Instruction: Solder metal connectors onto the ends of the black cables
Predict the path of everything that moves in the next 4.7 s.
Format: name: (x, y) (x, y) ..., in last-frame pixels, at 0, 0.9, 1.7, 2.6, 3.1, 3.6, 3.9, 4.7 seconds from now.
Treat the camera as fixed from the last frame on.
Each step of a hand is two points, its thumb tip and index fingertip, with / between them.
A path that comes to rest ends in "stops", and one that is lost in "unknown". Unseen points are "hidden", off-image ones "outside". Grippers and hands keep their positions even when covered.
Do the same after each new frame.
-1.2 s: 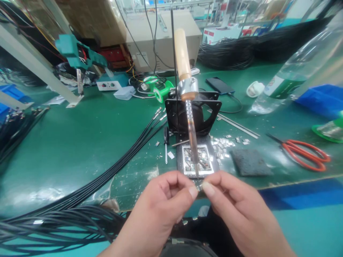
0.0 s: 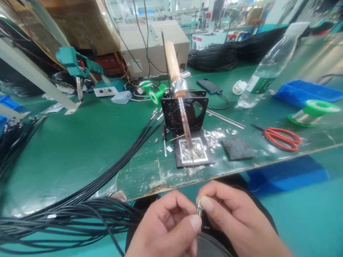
black cable: (197, 234) (199, 237) (192, 215) (193, 207) (194, 211) (180, 211) (180, 198) (183, 188)
small metal connector: (199, 206) (200, 206) (199, 192) (198, 183) (197, 187) (198, 174) (196, 170) (195, 169)
left hand: (204, 215)/(194, 223) (205, 214)/(194, 222) (201, 194)/(195, 205) (199, 183)/(194, 195) (197, 189)/(197, 199) (201, 173)/(192, 184) (197, 167)/(191, 181) (200, 170)/(194, 181)
right hand: (193, 196)/(198, 208) (196, 196)/(202, 213) (200, 186)/(200, 201) (199, 178)/(200, 193) (197, 187)/(196, 194) (199, 168)/(204, 187) (198, 164)/(202, 181) (194, 163)/(197, 179)

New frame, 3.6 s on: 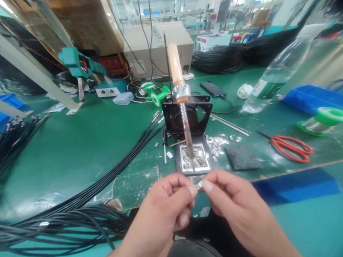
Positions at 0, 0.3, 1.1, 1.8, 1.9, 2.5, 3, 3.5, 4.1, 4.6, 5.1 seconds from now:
black cable: (178, 230) (179, 213) (183, 203) (186, 193) (186, 194) (185, 194) (185, 194) (185, 195) (176, 232) (177, 252) (181, 229)
small metal connector: (199, 186) (197, 181) (196, 180) (195, 174) (195, 174) (196, 173) (196, 174) (196, 175) (199, 197) (202, 210) (200, 195)
left hand: (203, 186)/(193, 197) (198, 178)/(192, 194) (202, 183)/(195, 195) (199, 173)/(194, 186) (200, 172)/(194, 186) (200, 173)/(194, 187) (199, 172)/(194, 186) (199, 172)/(193, 186) (204, 201)/(195, 214) (205, 214)/(200, 229) (208, 199)/(196, 213)
right hand: (201, 180)/(205, 200) (199, 175)/(203, 194) (195, 174)/(198, 191) (195, 164)/(199, 184) (195, 164)/(200, 184) (195, 165)/(200, 184) (195, 164)/(198, 183) (194, 164)/(197, 182) (191, 191)/(194, 198) (200, 204)/(204, 227) (199, 187)/(203, 209)

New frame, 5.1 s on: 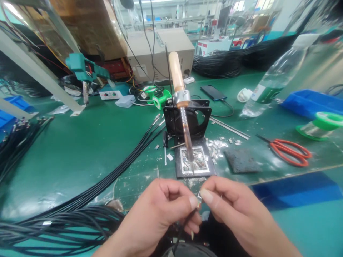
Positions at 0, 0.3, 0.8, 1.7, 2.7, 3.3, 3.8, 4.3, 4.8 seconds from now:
black cable: (181, 230) (181, 220) (183, 225) (182, 221) (181, 232) (184, 231) (197, 247) outside outside
small metal connector: (199, 197) (197, 191) (198, 198) (203, 214) (204, 213) (204, 213) (204, 216) (206, 227) (208, 232)
left hand: (207, 201)/(196, 215) (206, 191)/(194, 207) (203, 200)/(193, 215) (204, 219)/(199, 228) (201, 222)/(202, 228) (202, 224)/(199, 228) (204, 219)/(205, 231) (204, 227)/(204, 243) (211, 236)/(203, 255)
right hand: (198, 189)/(202, 211) (197, 185)/(200, 204) (197, 190)/(203, 211) (204, 201)/(208, 224) (206, 206)/(203, 222) (204, 203)/(201, 218) (205, 208)/(203, 217) (216, 229)/(210, 236) (228, 233)/(214, 241)

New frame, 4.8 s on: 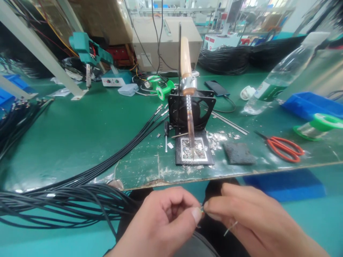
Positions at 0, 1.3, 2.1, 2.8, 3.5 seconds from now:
black cable: (199, 237) (198, 224) (192, 211) (188, 204) (186, 189)
small metal connector: (203, 209) (203, 199) (199, 192) (196, 183) (195, 174)
left hand: (205, 211)/(197, 226) (203, 197)/(196, 212) (200, 187)/(192, 202) (197, 179)/(190, 196) (193, 172)/(190, 185)
right hand: (220, 211)/(207, 217) (204, 196)/(204, 210) (200, 186)/(207, 207) (196, 176)/(204, 198) (201, 179)/(203, 181)

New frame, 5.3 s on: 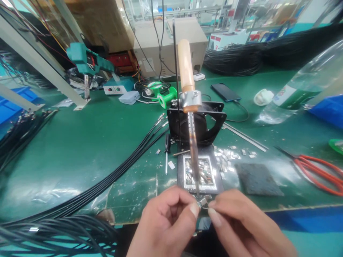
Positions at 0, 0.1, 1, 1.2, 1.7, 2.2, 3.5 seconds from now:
black cable: (195, 227) (195, 227) (195, 220) stops
left hand: (199, 203)/(198, 220) (201, 202)/(198, 219) (200, 197)/(194, 215) (200, 196)/(196, 215) (199, 197)/(196, 215) (197, 196)/(195, 216) (197, 196)/(195, 214)

